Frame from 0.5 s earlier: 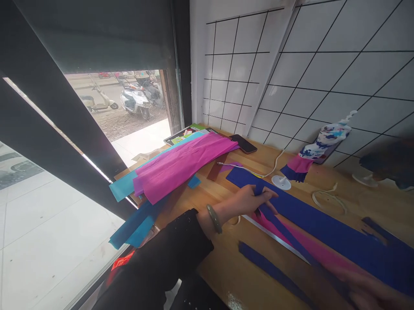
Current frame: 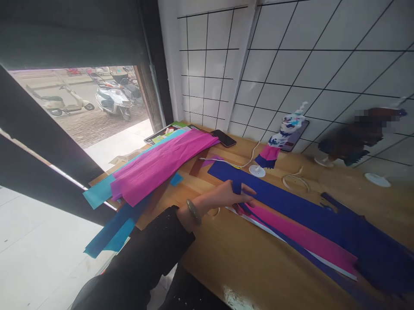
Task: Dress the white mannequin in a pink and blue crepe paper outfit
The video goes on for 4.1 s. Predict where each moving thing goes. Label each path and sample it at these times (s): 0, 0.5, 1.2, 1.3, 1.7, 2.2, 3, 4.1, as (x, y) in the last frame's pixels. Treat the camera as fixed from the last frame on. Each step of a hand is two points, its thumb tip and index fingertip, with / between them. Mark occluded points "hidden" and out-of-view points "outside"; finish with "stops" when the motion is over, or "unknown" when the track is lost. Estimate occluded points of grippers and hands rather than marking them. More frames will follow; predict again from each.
narrow dark blue crepe paper strip: (301, 250) (300, 276) (257, 226) (251, 227) (238, 225) (293, 248) (299, 250) (308, 253)
pink crepe paper strip: (301, 235) (301, 235) (301, 235) (301, 235) (301, 235) (290, 227) (290, 230) (296, 232)
white tape backing strip: (288, 241) (288, 241) (288, 241) (288, 241) (241, 213) (285, 236) (246, 233) (258, 232)
left hand: (256, 200)/(257, 196) (256, 232)/(268, 222) (238, 192)/(243, 187) (232, 190)/(232, 187) (228, 210)/(227, 202) (228, 210)/(241, 186) (238, 202)/(240, 200) (242, 209)/(247, 200)

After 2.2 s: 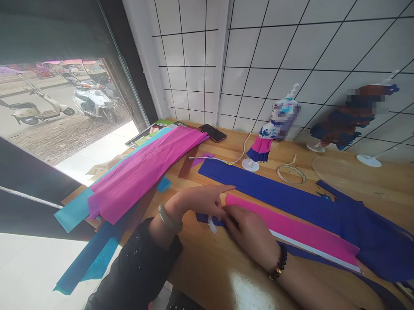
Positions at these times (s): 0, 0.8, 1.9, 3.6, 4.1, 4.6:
narrow dark blue crepe paper strip: (294, 251) (301, 252) (311, 254) hidden hidden hidden
white tape backing strip: (285, 239) (243, 237) (256, 234) hidden (309, 245) (309, 245)
left hand: (221, 216)/(234, 186) (232, 204)/(234, 201) (237, 210)/(242, 199) (226, 211)/(236, 200) (224, 210)/(234, 197) (224, 210)/(231, 193)
right hand: (226, 215)/(221, 219) (237, 223)/(228, 222) (242, 222)/(237, 222) unknown

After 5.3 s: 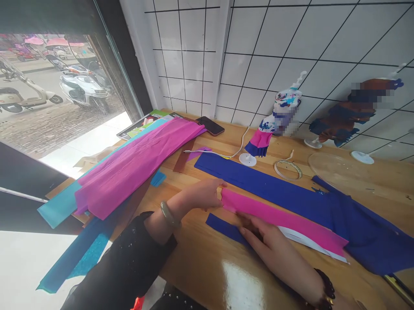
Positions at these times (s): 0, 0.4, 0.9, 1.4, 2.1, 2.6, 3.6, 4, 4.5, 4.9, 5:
left hand: (222, 205)/(227, 187) (219, 206)/(224, 187) (212, 223)/(210, 216) (215, 222)/(218, 213) (218, 212)/(219, 214) (229, 231)/(229, 219) (217, 218)/(220, 214) (222, 219)/(214, 212) (223, 213)/(217, 213) (221, 210)/(216, 212) (220, 210)/(215, 212)

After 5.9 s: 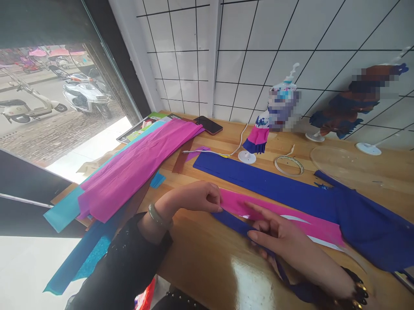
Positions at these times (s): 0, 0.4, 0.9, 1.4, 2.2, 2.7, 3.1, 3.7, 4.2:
narrow dark blue crepe paper strip: (245, 229) (243, 222) (242, 222) (242, 221) (242, 218) (243, 218) (243, 217) (242, 216) (245, 218)
left hand: (221, 212)/(214, 212) (221, 212)/(214, 215) (218, 210)/(210, 214) (219, 210)/(210, 212) (217, 205)/(209, 207) (218, 205)/(211, 206) (217, 204)/(211, 205) (216, 199)/(214, 202) (239, 206)/(245, 204)
right hand: (247, 230)/(243, 203) (250, 219)/(247, 207) (250, 223)/(249, 225) (253, 224)/(241, 220) (254, 220)/(241, 215) stops

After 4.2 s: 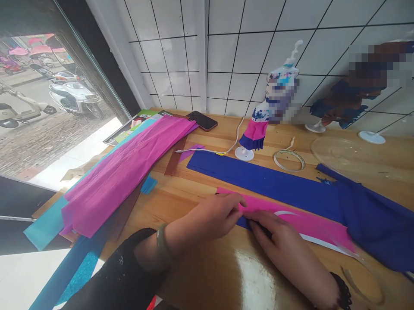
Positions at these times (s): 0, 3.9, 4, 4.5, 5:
narrow dark blue crepe paper strip: (245, 223) (324, 267) (311, 258) (308, 254) (306, 259)
pink crepe paper strip: (281, 215) (285, 222) (283, 222) (284, 223) (289, 226)
left hand: (237, 210)/(244, 207) (252, 238)/(255, 212) (252, 238)/(254, 212) (252, 238)/(255, 214) (244, 214)/(239, 200)
right hand: (254, 222)/(240, 215) (373, 289)/(361, 261) (343, 283)/(328, 256) (353, 283)/(346, 278) (333, 270)/(323, 264)

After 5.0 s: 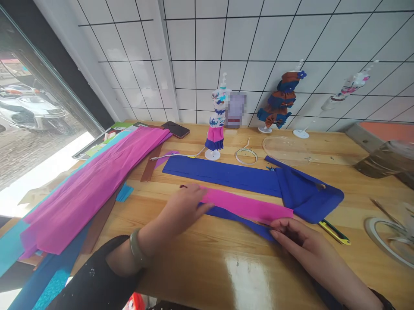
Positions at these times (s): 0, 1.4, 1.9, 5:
narrow dark blue crepe paper strip: (256, 228) (253, 232) (254, 235) (254, 248)
pink crepe paper strip: (244, 206) (244, 207) (244, 209) (241, 226)
left hand: (210, 203)/(208, 194) (198, 202)/(200, 181) (199, 206)/(196, 174) (220, 258)/(244, 230)
right hand: (272, 231)/(269, 230) (277, 243)/(269, 235) (279, 242)/(271, 234) (278, 253)/(275, 250)

